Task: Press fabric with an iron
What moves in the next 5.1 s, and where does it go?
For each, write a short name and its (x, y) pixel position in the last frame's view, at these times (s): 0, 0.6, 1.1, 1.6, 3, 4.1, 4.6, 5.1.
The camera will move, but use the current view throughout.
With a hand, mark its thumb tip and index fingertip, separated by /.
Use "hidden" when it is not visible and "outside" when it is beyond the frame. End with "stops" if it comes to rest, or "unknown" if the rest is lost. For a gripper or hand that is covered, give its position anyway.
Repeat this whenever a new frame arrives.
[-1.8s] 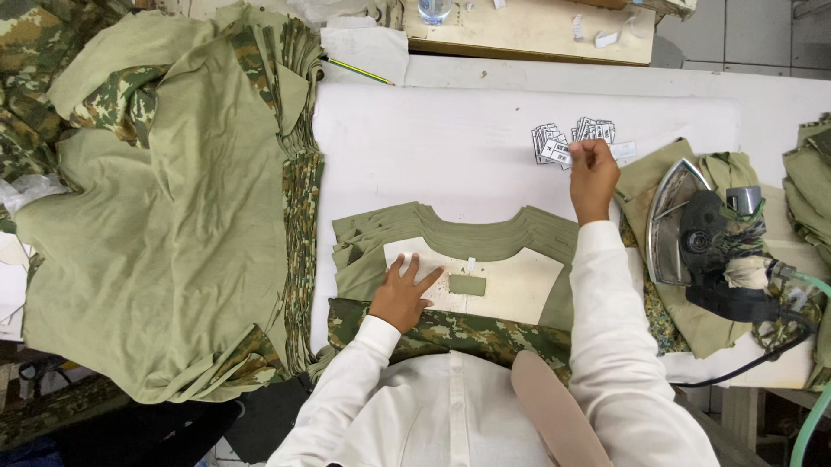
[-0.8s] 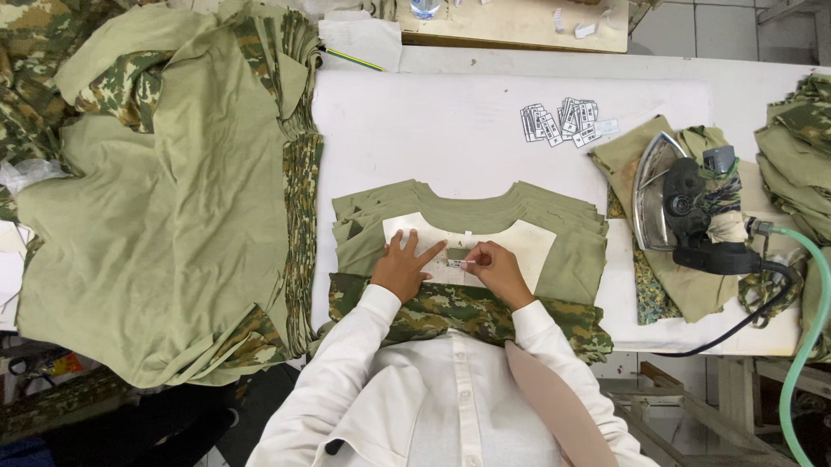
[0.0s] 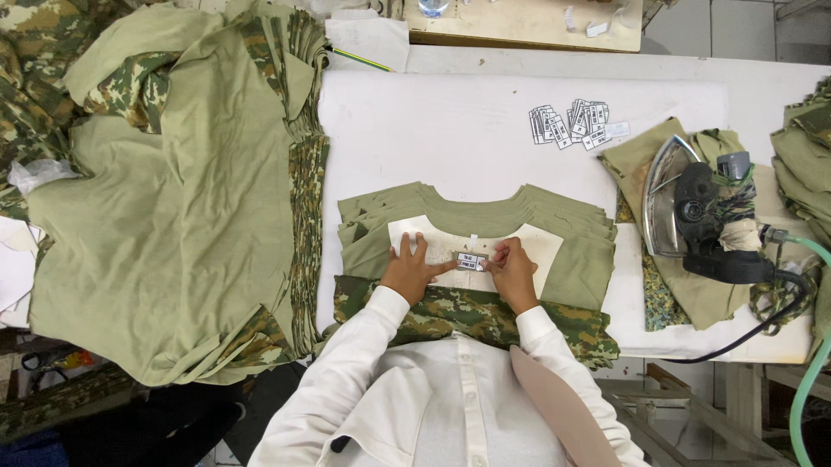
steam iron with green hose: (702, 215) (702, 215) (631, 220) (503, 258) (483, 254) (687, 206) (695, 211) (695, 211)
cream neckline template with cutout: (500, 263) (500, 263) (500, 263) (500, 263) (430, 255) (326, 191) stops
left hand: (435, 281)/(455, 258) (427, 277)/(457, 260) (430, 276)/(459, 259) (436, 279)/(455, 256) (403, 244)/(379, 230) (405, 340)/(426, 332) (407, 327)/(423, 319) (411, 322)/(407, 322)
right hand: (483, 265)/(498, 250) (653, 199)/(697, 171) (647, 211)/(670, 186) (489, 258)/(507, 232) (475, 233)/(496, 232) (693, 179)/(734, 140) (530, 350)/(528, 348) (544, 351)/(542, 352)

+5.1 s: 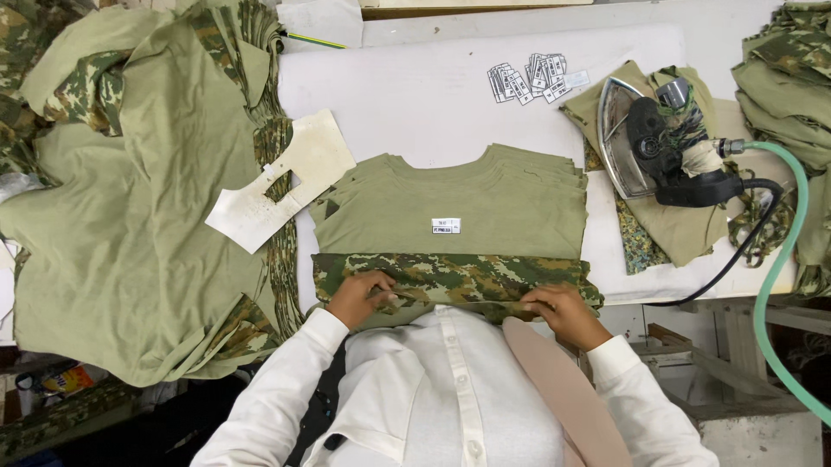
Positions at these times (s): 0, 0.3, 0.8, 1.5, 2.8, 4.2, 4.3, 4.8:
cream neckline template with cutout: (295, 173) (295, 173) (295, 173) (295, 173) (362, 114) (457, 215) stops
green and camouflage shirt panel: (454, 301) (453, 283) (443, 292) (449, 217) stops
left hand: (392, 292)/(389, 292) (388, 268)/(389, 254) (355, 286)/(361, 271) (373, 190)/(372, 154) (341, 138)/(337, 123) (425, 238)/(412, 203) stops
right hand: (526, 303)/(524, 304) (525, 302)/(533, 293) (537, 306)/(537, 304) (508, 183)/(514, 177) (427, 288)/(406, 291) (475, 215)/(493, 186) stops

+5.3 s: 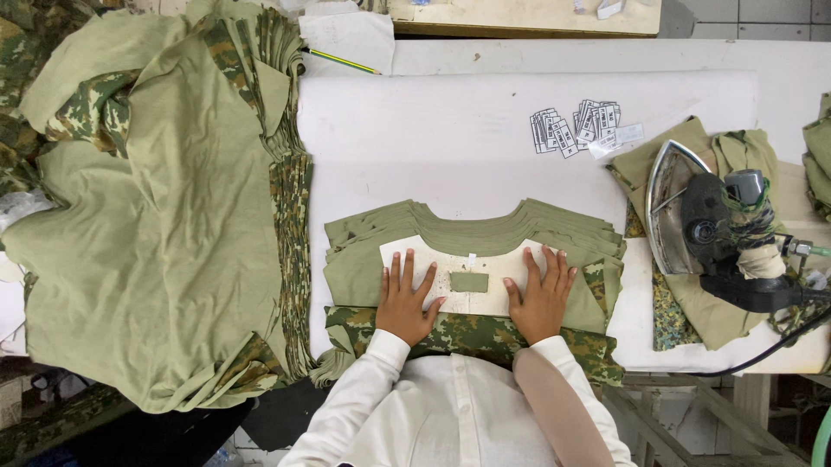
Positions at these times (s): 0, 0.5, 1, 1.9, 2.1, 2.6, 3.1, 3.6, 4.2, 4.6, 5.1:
steam iron with green hose: (712, 227) (712, 227) (712, 227) (712, 227) (712, 227) (712, 227) (712, 230) (585, 253) (510, 284) (478, 266) (485, 292)
cream neckline template with cutout: (480, 278) (480, 278) (481, 279) (497, 285) (497, 285) (497, 285) (497, 285) (497, 285) (497, 285) (497, 285) (432, 279)
small printed label: hidden hidden hidden (577, 145) (514, 214) (469, 284) (471, 285) (471, 286) (461, 284) hidden hidden
left hand: (446, 301)/(435, 266) (445, 300)/(435, 265) (446, 301)/(435, 266) (438, 303)/(441, 268) (436, 303)/(441, 267) (437, 305)/(457, 281) (433, 302)/(456, 281) (436, 306)/(455, 283) (436, 307)/(456, 280) (434, 303)/(430, 264) (416, 281)/(396, 250)
right hand: (505, 279)/(527, 253) (506, 278)/(527, 252) (508, 279)/(527, 253) (574, 158)/(586, 155) (524, 220)/(526, 215) (477, 284)/(490, 278) (679, 230)/(744, 195) (605, 267)/(622, 249) (501, 300)/(516, 274) (467, 262)/(490, 249) (478, 293)/(501, 278)

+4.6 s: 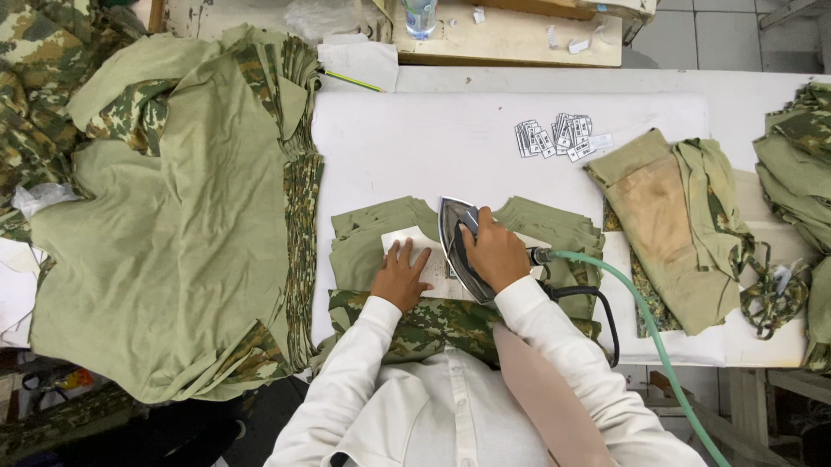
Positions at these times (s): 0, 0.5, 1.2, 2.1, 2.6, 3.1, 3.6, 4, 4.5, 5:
steam iron with green hose: (473, 250) (480, 275) (621, 235) (689, 224) stops
cream neckline template with cutout: (428, 259) (430, 266) (322, 225) (306, 219) (306, 219) (306, 219) (306, 219) (306, 219) (303, 219) (314, 198)
green and camouflage shirt panel: hidden hidden hidden (455, 343) (457, 336) (452, 346) (460, 271) (463, 261) stops
left hand: (431, 286)/(428, 250) (415, 263)/(397, 234) (269, 261)/(220, 257) (400, 323)/(396, 311) (390, 321)/(390, 319) (386, 332)/(383, 317) (389, 229)/(390, 226) (444, 276)/(459, 255) (281, 241)/(230, 256) (281, 216)/(267, 210)
right hand: (463, 233)/(482, 223) (472, 262)/(493, 252) (638, 225)/(668, 207) (521, 364)/(520, 365) (534, 358)/(540, 351) (537, 379)/(542, 381) (538, 236)/(536, 233) (535, 274)/(554, 266) (507, 255)/(511, 228) (514, 229)/(525, 231)

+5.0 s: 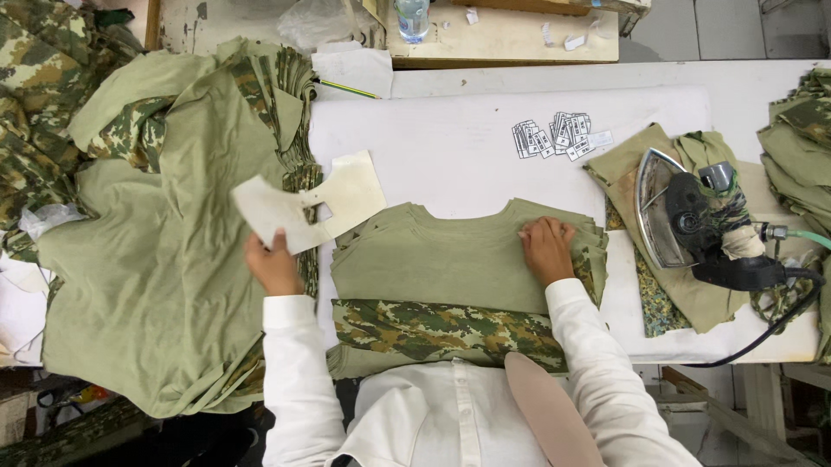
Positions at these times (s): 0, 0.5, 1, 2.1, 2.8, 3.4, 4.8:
cream neckline template with cutout: (317, 210) (471, 267) (465, 271) (466, 273) (466, 274) (466, 274) (471, 279)
left hand: (285, 230)/(271, 225) (412, 263)/(406, 252) (441, 291)/(435, 256) (440, 294)/(435, 259) (441, 294)/(436, 259) (442, 294)/(435, 260) (431, 301)/(447, 275)
right hand: (518, 232)/(529, 234) (563, 247)/(577, 233) (494, 271)/(509, 244) (495, 273)/(512, 247) (498, 272)/(513, 246) (498, 272)/(513, 246) (467, 286)/(468, 264)

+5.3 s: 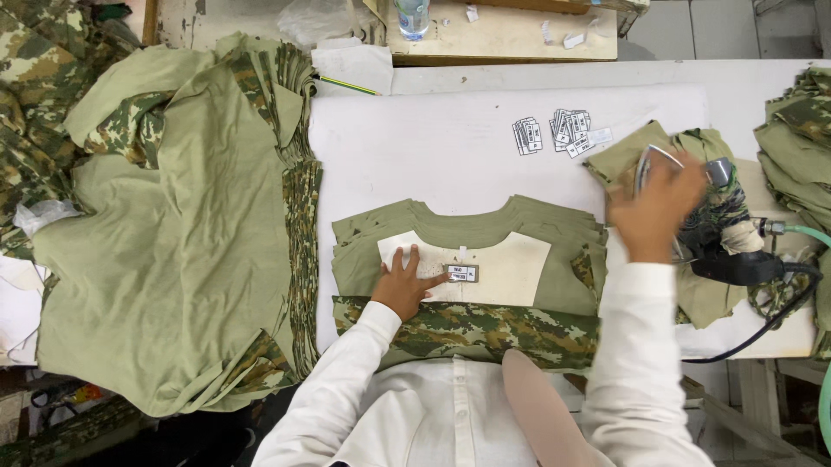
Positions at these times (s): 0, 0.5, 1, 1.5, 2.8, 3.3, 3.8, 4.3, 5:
steam iron with green hose: (695, 217) (623, 223) (488, 262) (463, 250) (668, 218) (686, 210) stops
green and camouflage shirt panel: hidden hidden hidden hidden hidden hidden (471, 345) (467, 339) (469, 260)
left hand: (429, 293)/(448, 272) (426, 293)/(447, 270) (430, 293)/(445, 269) (430, 292)/(424, 257) (380, 340)/(374, 310) (407, 333)/(414, 326) (407, 339)/(400, 331) (401, 319)/(403, 319) (420, 247)/(420, 228)
right hand: (621, 185)/(651, 152) (636, 215)/(652, 189) (478, 261)/(492, 239) (450, 228)/(473, 222) (686, 203)/(706, 185) (517, 338)/(515, 325) (538, 370)/(542, 355) (533, 368)/(545, 355) (542, 244)/(552, 228)

